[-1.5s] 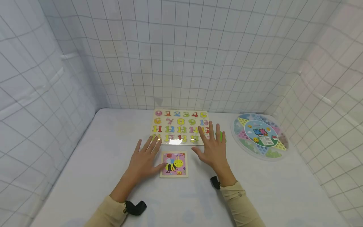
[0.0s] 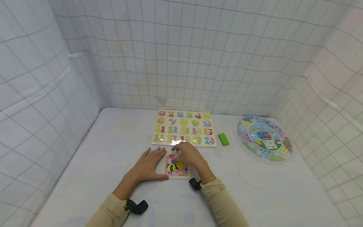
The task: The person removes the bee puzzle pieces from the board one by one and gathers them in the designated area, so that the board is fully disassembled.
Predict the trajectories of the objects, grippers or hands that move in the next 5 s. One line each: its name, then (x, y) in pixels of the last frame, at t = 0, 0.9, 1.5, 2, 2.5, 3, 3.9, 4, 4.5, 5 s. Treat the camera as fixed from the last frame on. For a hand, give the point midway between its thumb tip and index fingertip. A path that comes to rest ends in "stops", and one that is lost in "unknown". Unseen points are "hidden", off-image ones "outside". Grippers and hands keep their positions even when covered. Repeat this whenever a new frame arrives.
pink jigsaw piece with red flower: (170, 158) (170, 158) (171, 157) (171, 157) (171, 157) (171, 156) (172, 157) (174, 157) (188, 157) (196, 158)
right hand: (166, 156) (163, 159) (163, 159) (164, 158) (164, 158) (164, 158) (164, 159) (166, 159) (182, 158) (191, 158)

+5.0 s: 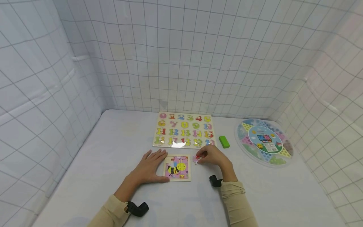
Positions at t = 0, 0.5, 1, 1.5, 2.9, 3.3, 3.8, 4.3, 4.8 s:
right hand: (191, 160) (192, 160) (192, 160) (192, 160) (173, 160) stops

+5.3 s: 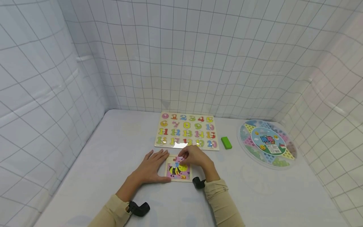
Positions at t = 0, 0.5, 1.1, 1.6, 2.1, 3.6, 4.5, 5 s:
pink jigsaw edge piece with wing tip: (180, 159) (180, 159) (179, 159) (185, 160) (198, 161) (207, 161) hidden hidden
right hand: (173, 161) (173, 161) (174, 160) (180, 161) (193, 162) (201, 160) (188, 160) (182, 161)

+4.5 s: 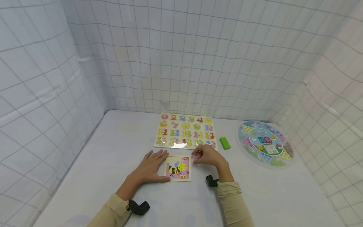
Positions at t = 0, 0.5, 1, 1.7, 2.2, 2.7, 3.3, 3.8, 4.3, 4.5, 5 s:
right hand: (187, 159) (181, 161) stops

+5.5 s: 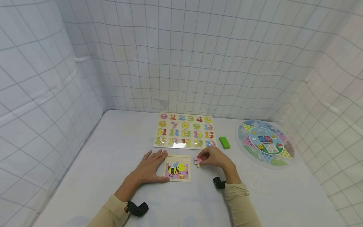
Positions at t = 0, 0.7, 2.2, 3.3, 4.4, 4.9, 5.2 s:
pink jigsaw corner piece with antennae: (198, 161) (215, 161) hidden (214, 161) stops
right hand: (193, 162) (209, 162) (196, 160) (163, 167) stops

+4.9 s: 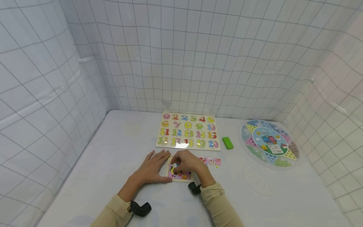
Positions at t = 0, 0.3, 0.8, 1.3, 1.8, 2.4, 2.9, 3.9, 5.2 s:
jigsaw piece with striped bee tail: (173, 168) (173, 168) (173, 167) (174, 167) (187, 168) (198, 168) (200, 169) (200, 169) hidden
right hand: (166, 168) (167, 167) (167, 168) (168, 168) (180, 169) (192, 169) (194, 170) (195, 169) (174, 167)

